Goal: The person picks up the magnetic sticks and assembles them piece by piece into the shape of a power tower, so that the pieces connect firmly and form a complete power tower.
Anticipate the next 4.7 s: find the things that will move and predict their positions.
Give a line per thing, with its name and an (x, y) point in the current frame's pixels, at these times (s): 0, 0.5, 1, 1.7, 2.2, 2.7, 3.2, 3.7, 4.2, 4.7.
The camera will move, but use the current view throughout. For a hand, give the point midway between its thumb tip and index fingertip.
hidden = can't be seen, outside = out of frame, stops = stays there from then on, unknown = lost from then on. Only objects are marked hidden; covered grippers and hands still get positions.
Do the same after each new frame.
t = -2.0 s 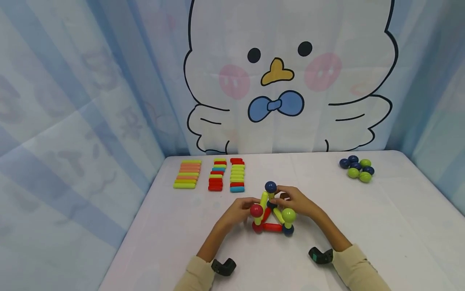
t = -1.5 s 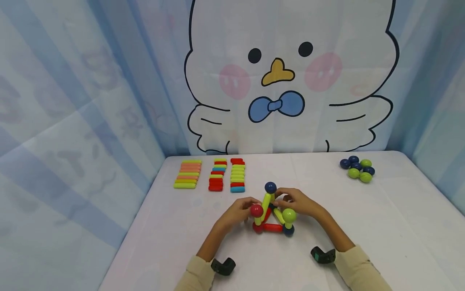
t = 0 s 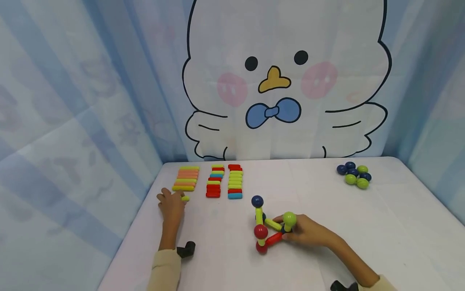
long lime magnetic stick: (259, 219) (266, 228) (265, 229) (266, 231) (266, 231) (266, 231) (266, 231) (268, 229) (275, 234) (276, 226)
long lime magnetic stick: (180, 198) (202, 210) (249, 203) (264, 210) (265, 213) (265, 213) (265, 213) (261, 210) (255, 227) (258, 229)
long yellow magnetic stick: (184, 188) (184, 188) (184, 188) (184, 188) (184, 188) (184, 188) (184, 188) (183, 193) (199, 200) (243, 195)
left hand: (186, 197) (208, 202) (250, 196) (264, 206) (262, 206) (224, 191) (186, 189) (185, 192) (201, 201) (245, 199)
right hand: (278, 229) (283, 216) (277, 213) (278, 210) (277, 213) (283, 220) (278, 226) (275, 227) (276, 229) (277, 219)

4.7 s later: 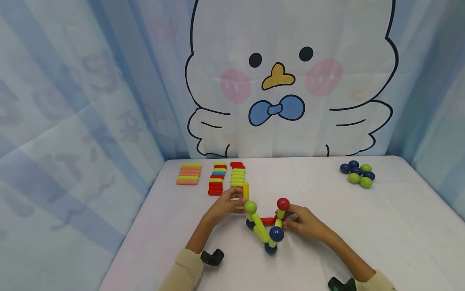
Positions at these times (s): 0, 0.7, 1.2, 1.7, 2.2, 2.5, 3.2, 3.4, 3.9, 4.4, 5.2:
long lime magnetic stick: (278, 224) (279, 223) (279, 223) (279, 223) (279, 231) (278, 234) (274, 230) stops
long yellow magnetic stick: (246, 193) (261, 203) (266, 210) (267, 212) (268, 216) (268, 218) (266, 213) stops
short red magnetic stick: (215, 193) (215, 193) (215, 193) (215, 193) (216, 195) (216, 195) (247, 185) (254, 189) (267, 203) stops
left hand: (247, 197) (257, 205) (261, 208) (260, 203) (224, 189) (219, 194) (249, 185) (257, 191) (269, 201) (270, 205) (234, 192)
right hand: (280, 217) (279, 214) (278, 214) (279, 215) (280, 225) (279, 227) (278, 224) (281, 217) (282, 205) (281, 204) (278, 224)

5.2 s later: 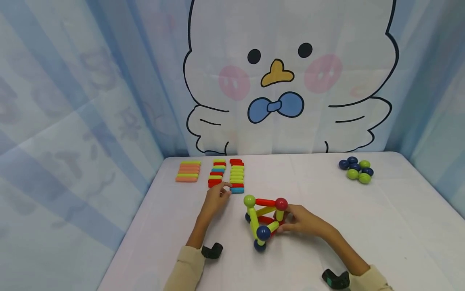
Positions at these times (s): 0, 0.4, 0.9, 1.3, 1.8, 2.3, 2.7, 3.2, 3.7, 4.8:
magnetic stick and ball tower: (264, 220) (265, 220) (273, 207) (273, 206) (272, 205) (269, 206) (269, 207) (268, 206) (262, 211) (261, 213)
long lime magnetic stick: (273, 226) (273, 228) (273, 215) (272, 214) (267, 214) (267, 214) (267, 214) (267, 214) (256, 216) (255, 220)
long lime magnetic stick: (254, 221) (255, 219) (266, 197) (267, 196) (267, 196) hidden hidden hidden hidden hidden
long yellow magnetic stick: (266, 210) (267, 211) (277, 202) (278, 201) (278, 201) hidden hidden hidden hidden hidden
short red magnetic stick: (265, 202) (267, 203) (280, 194) (281, 193) (281, 193) (277, 196) (276, 196) (276, 196) (272, 204) (269, 206)
short blue magnetic stick: (238, 191) (237, 195) (241, 191) (253, 187) (260, 190) (259, 193) (263, 191) (261, 192) (258, 194) (258, 195)
short red magnetic stick: (213, 185) (213, 185) (213, 185) (213, 185) (213, 185) (213, 185) (213, 185) (213, 185) (214, 190) (251, 200)
left hand: (234, 189) (240, 195) (243, 190) (255, 185) (263, 188) (265, 190) (265, 186) (239, 182) (219, 190) (255, 199)
right hand: (277, 221) (276, 223) (282, 221) (280, 219) (279, 219) (274, 221) (273, 222) (279, 223) (276, 230) (273, 231)

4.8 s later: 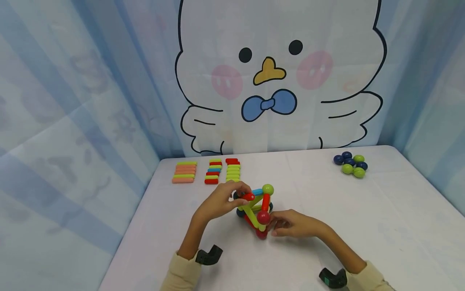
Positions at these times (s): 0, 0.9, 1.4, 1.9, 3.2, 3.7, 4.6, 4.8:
short red magnetic stick: (246, 197) (249, 206) stops
short red magnetic stick: (211, 182) (211, 182) (211, 182) (211, 182) (211, 182) (212, 181) (243, 183) (243, 183)
left hand: (251, 197) (253, 205) (246, 189) (219, 187) (191, 182) (213, 182) (245, 186) (244, 186)
right hand: (270, 228) (268, 221) (268, 228) (272, 206) (268, 212) stops

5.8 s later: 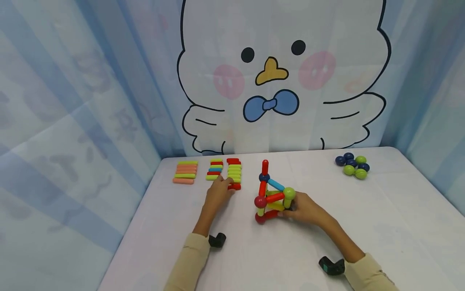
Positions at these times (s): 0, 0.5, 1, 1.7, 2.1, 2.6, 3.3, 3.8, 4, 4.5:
magnetic stick and ball tower: (272, 200) (275, 191) (277, 193) (278, 194) (275, 189) stops
short red magnetic stick: (275, 198) (276, 189) hidden hidden (275, 188) stops
short red magnetic stick: (262, 189) (267, 179) hidden hidden (267, 178) stops
short red magnetic stick: (265, 167) (274, 159) stops
short red magnetic stick: (235, 187) (243, 179) (284, 176) (291, 178) stops
short lime magnetic stick: (236, 180) (236, 180) (236, 180) (236, 180) (236, 181) (236, 182) (251, 179) (259, 177) stops
left hand: (236, 188) (246, 180) (285, 177) (293, 178) (252, 171) (238, 186) (254, 179) (262, 180) (263, 184) (265, 187)
right hand: (281, 206) (283, 200) (282, 199) (282, 199) (281, 199) (281, 200) (281, 200) (281, 199) (281, 199) (304, 187)

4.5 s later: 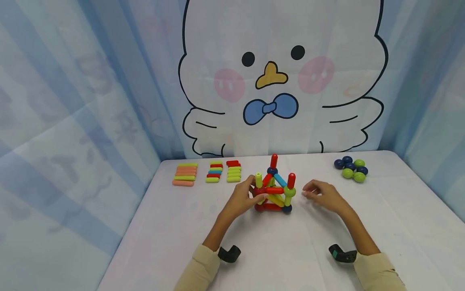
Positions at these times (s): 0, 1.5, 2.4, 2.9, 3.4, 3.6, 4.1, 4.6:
long yellow magnetic stick: (275, 200) (275, 200) (275, 200) (275, 200) (283, 204) stops
short red magnetic stick: (275, 191) (275, 191) (275, 191) (275, 191) (282, 195) (283, 195) (283, 195) (286, 198)
short red magnetic stick: (267, 180) (267, 180) (267, 180) (267, 180) hidden hidden hidden (269, 190)
short red magnetic stick: (274, 162) (274, 162) (274, 162) (274, 162) (268, 167) (268, 168) stops
short lime magnetic stick: (259, 180) (259, 180) (259, 180) (259, 180) (268, 192) (269, 191) (269, 191) (273, 196)
green magnetic ball: (347, 173) (296, 150) (273, 151) (273, 151) (268, 156) (269, 156) (269, 156) (266, 159)
right hand: (304, 190) (294, 149) (272, 151) (300, 148) (351, 171) (358, 180) (363, 181) (364, 183)

